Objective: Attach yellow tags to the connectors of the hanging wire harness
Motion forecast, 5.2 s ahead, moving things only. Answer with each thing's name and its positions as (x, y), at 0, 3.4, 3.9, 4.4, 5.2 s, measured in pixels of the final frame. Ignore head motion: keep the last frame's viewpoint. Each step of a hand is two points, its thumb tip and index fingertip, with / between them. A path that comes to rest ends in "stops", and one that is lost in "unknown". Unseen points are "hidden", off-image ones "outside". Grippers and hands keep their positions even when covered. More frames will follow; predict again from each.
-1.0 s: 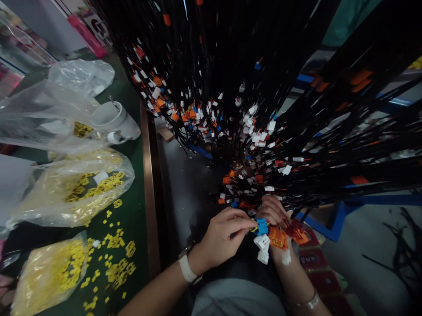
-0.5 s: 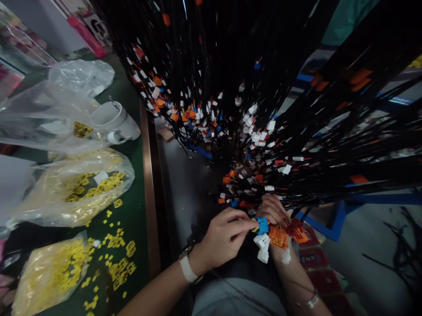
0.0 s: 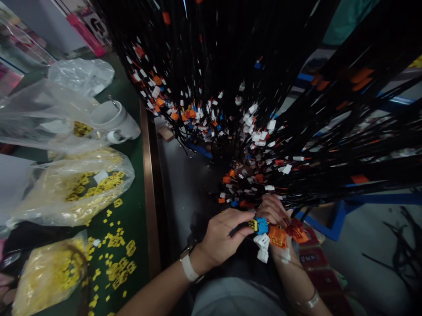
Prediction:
black wire harness with orange, blue and white connectors: (274, 235) (272, 239) (272, 241) (268, 240) (251, 225)
left hand: (253, 232)/(257, 218) (262, 227)/(264, 221) (263, 233)/(264, 222) (264, 232)/(259, 220) (250, 231)/(263, 213)

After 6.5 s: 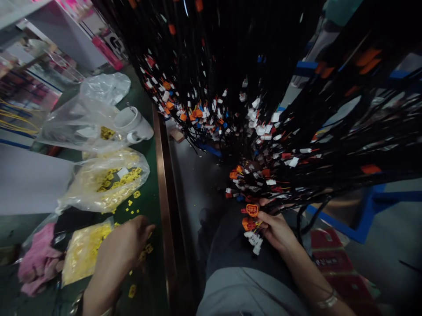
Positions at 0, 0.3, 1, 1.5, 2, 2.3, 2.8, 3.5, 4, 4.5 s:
black wire harness with orange, blue and white connectors: (252, 225) (252, 226) (252, 224) (256, 220) (253, 217) (252, 216) stops
small yellow tag: hidden (149, 231) (212, 211) (255, 207) (253, 208) (253, 206) stops
left hand: (153, 224)/(147, 230) (147, 232)/(144, 233) (210, 213)/(212, 207) (254, 203)/(257, 205) (252, 204)/(252, 204) (252, 203)/(254, 202) (247, 202)/(255, 199) (249, 199)/(247, 203) (247, 197)/(244, 202) (252, 198)/(253, 201)

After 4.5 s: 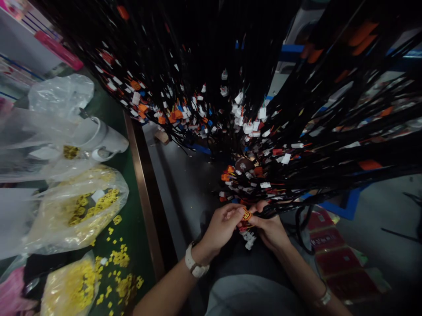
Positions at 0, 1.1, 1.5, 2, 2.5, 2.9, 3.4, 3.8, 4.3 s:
black wire harness with orange, blue and white connectors: (246, 226) (247, 227) (251, 228) (265, 225) (257, 227) (254, 247) (247, 279) (244, 262) (244, 247)
small yellow tag: (246, 214) (246, 216) (254, 226) (259, 220) hidden hidden hidden hidden hidden
left hand: (245, 209)/(247, 210) (253, 217)/(250, 213) (222, 192)/(232, 195) (223, 198)/(256, 210) (236, 211)/(244, 199) (234, 208)/(233, 189) (246, 230)/(253, 208) (247, 231)/(252, 216) (258, 241)/(254, 220)
right hand: (250, 219)/(259, 212) (251, 220)/(259, 213) (270, 198)/(265, 208) (270, 191)/(272, 199) (267, 196)/(265, 204) (255, 222)/(251, 222) (240, 259)/(232, 271) (237, 249)/(227, 258) (240, 239)/(240, 250)

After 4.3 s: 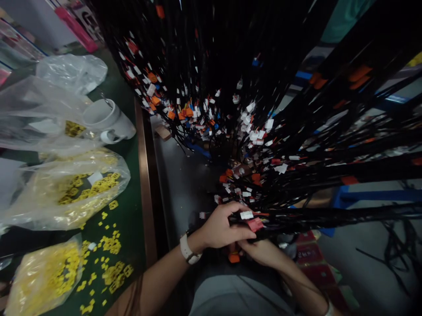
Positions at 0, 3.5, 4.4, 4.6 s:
black wire harness with orange, blue and white connectors: (240, 243) (345, 178) (353, 184) (361, 192)
left hand: (256, 237)/(253, 218) (339, 179)/(348, 148) (361, 187)/(365, 149) (380, 207)/(374, 176)

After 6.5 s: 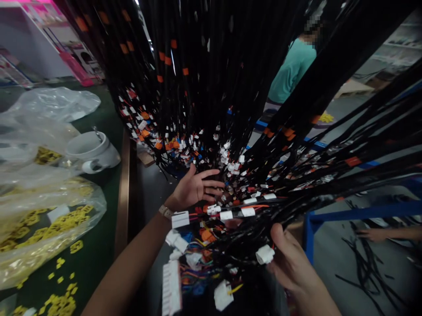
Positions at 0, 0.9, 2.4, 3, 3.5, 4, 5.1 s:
black wire harness with orange tape and wide white connector: (234, 241) (238, 218) (245, 228) (242, 226) stops
left hand: (195, 164)/(222, 174) (209, 173)/(222, 183) (223, 188)/(230, 195) (225, 200)/(232, 199) (222, 199)/(231, 193) (217, 186)/(220, 192) (218, 186)/(220, 192)
right hand: (268, 222)/(249, 217) (266, 202)/(250, 211) (276, 214)/(255, 213) (273, 214)/(257, 218) (284, 224)/(266, 216) (284, 237)/(277, 223) (282, 246)/(289, 220)

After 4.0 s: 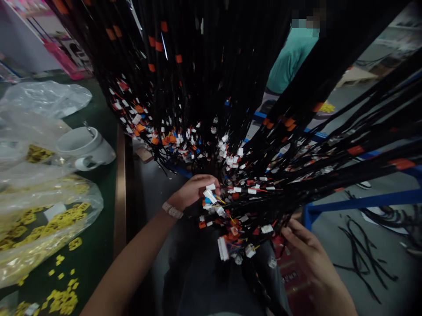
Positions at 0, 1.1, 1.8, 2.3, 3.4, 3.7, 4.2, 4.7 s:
black wire harness with orange tape and wide white connector: (241, 219) (240, 219) (240, 220) (240, 221) (238, 224) (238, 225) (238, 226) (240, 229)
left hand: (215, 180)/(218, 185) (216, 180)/(218, 186) (217, 182)/(220, 186) (218, 183)/(221, 187) (218, 183)/(221, 188) (219, 184)/(221, 190) (220, 185)/(222, 191) (233, 219)/(231, 219)
right hand: (283, 229)/(276, 215) (281, 238)/(288, 212) (282, 223)/(284, 221) (266, 230)/(264, 224) (260, 243)/(256, 226) (259, 242)/(254, 227) (258, 245)/(254, 231) (258, 242)/(253, 227)

